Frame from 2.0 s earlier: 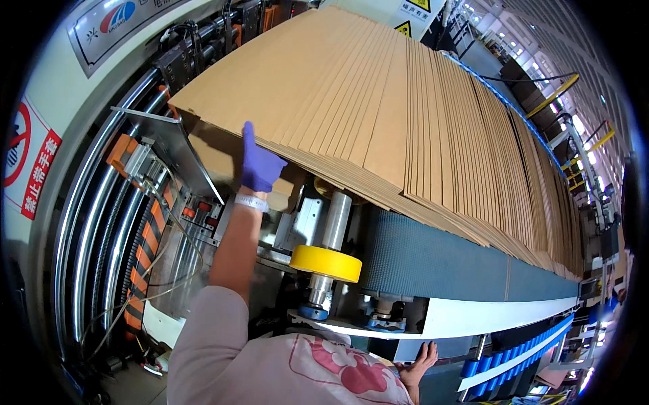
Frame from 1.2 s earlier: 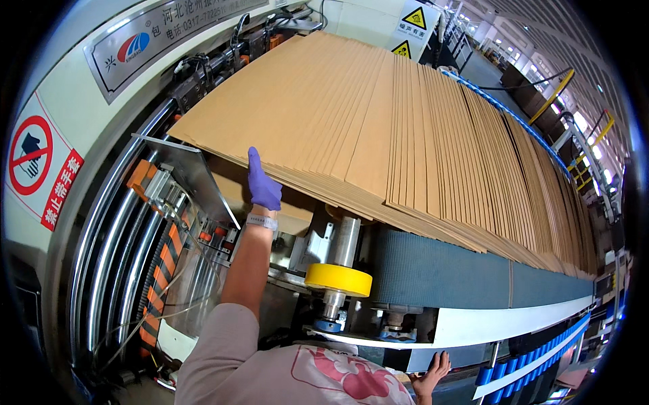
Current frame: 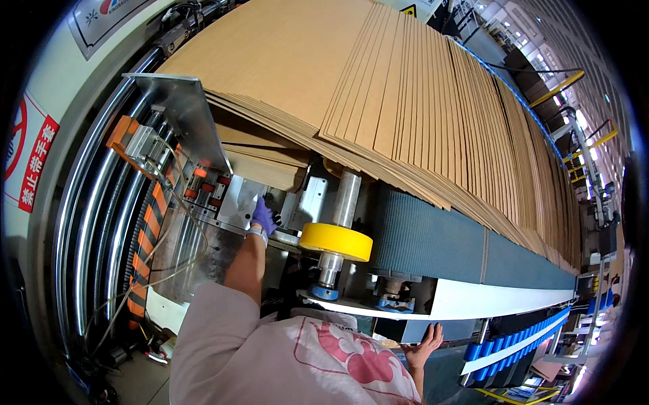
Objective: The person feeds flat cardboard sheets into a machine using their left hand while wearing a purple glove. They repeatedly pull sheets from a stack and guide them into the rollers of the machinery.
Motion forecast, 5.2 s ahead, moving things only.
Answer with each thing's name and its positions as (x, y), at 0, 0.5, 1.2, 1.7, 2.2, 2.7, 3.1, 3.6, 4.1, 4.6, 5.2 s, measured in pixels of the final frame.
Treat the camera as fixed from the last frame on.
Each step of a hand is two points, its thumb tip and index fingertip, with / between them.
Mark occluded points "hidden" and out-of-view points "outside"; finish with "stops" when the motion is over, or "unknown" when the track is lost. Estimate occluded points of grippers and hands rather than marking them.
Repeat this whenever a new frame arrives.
stack of flat brown cardboard sheets: (347, 77) (347, 77) (347, 77) (333, 74) (343, 75) (346, 69) (329, 64) (330, 69) (330, 69) (341, 74) (340, 86)
left hand: (258, 195)/(271, 206) (248, 186)/(265, 195) (249, 160)/(274, 161) (241, 129)/(246, 128) (235, 128)/(246, 130) (253, 92)/(248, 102) (226, 95)/(231, 99) (224, 153)/(243, 152) (245, 181)/(266, 190) (255, 151)/(269, 140) (251, 152)/(266, 141)

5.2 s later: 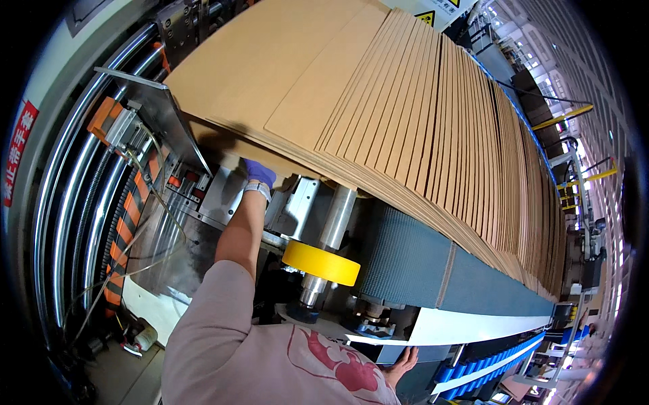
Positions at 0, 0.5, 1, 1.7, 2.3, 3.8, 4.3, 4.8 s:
stack of flat brown cardboard sheets: (350, 91) (356, 91) (403, 144) stops
left hand: (243, 145)/(260, 135) (242, 148)/(260, 145) (244, 154)/(263, 153) (283, 192)/(289, 178) (330, 316)/(341, 292) (334, 309)/(345, 291) (288, 337)/(298, 326) (260, 338)/(256, 330)

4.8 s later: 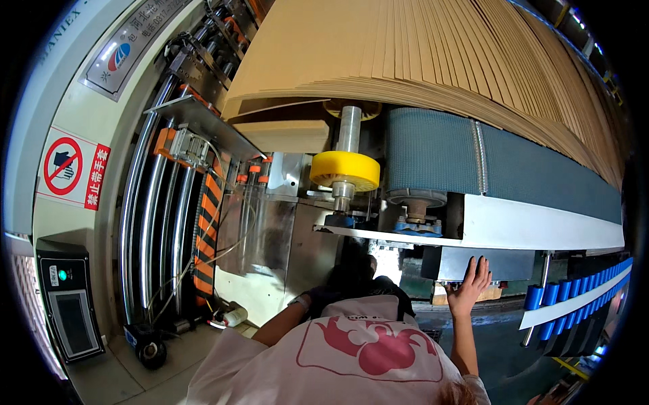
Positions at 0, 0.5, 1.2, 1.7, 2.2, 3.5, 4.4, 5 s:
left hand: (340, 294)/(339, 289) (305, 315)/(304, 314) (269, 244)/(268, 246) (235, 244)/(231, 253) (232, 224)/(221, 231) (304, 164)/(301, 163) (315, 161)/(313, 164) (308, 146)/(306, 146)
right hand: (451, 284)/(476, 258) (449, 284)/(475, 258) (447, 285)/(473, 258) (447, 283)/(472, 258) (450, 285)/(475, 260) (455, 289)/(490, 264) (461, 293)/(489, 264) (458, 289)/(491, 264)

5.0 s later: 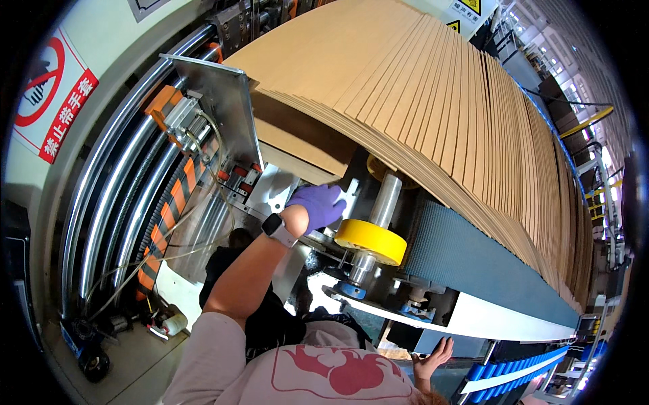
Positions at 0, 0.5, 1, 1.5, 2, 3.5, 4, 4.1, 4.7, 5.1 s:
stack of flat brown cardboard sheets: (390, 83) (396, 79) (397, 79) (399, 81) (395, 81) (399, 73) (403, 77) (402, 75) (407, 77) (397, 85)
left hand: (343, 200)/(334, 195) (301, 89)/(325, 86) (314, 106)/(328, 104) (299, 105)/(317, 109) (293, 120)/(292, 126) (372, 131)/(367, 129) (366, 131)/(375, 132) (360, 129)/(370, 130) (334, 112)/(346, 115) (361, 145)/(364, 165)

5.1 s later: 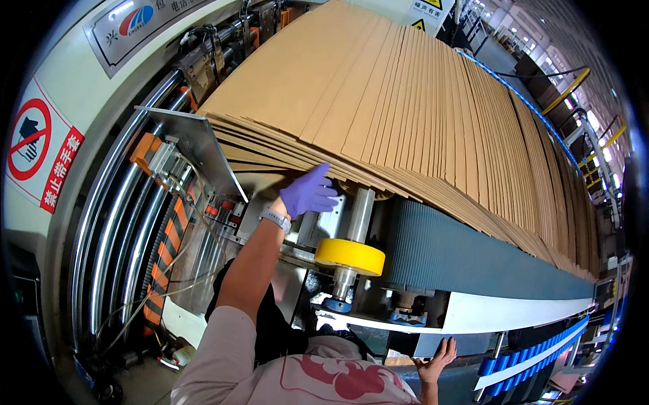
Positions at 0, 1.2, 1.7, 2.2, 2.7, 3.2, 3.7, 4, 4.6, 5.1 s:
stack of flat brown cardboard sheets: (360, 96) (360, 96) (360, 96) (351, 90) (347, 94) (351, 93) (363, 103) (346, 96) (356, 91) (361, 93)
left hand: (325, 164)/(334, 183) (315, 229)/(301, 216) (270, 164)/(286, 173) (288, 168)/(295, 172) (269, 145)/(290, 155) (275, 160)/(273, 158) (270, 156)/(279, 154) (266, 137)/(278, 129) (295, 129)/(285, 137) (304, 127)/(293, 135)

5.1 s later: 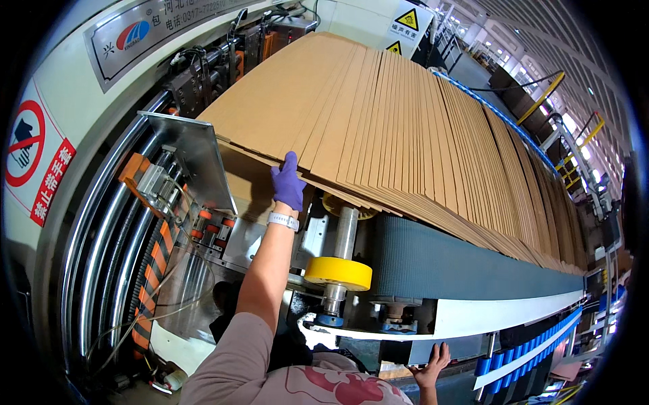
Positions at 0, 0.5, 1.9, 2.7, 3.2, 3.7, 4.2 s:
stack of flat brown cardboard sheets: (347, 119) (349, 121) (343, 121) (343, 121) (333, 129) (330, 132) (328, 123)
left hand: (292, 152)/(280, 160) (288, 152)/(275, 161) (249, 190)/(256, 194) (243, 206)/(253, 208) (272, 193)/(285, 200) (268, 190)/(283, 191) (265, 191)/(282, 202)

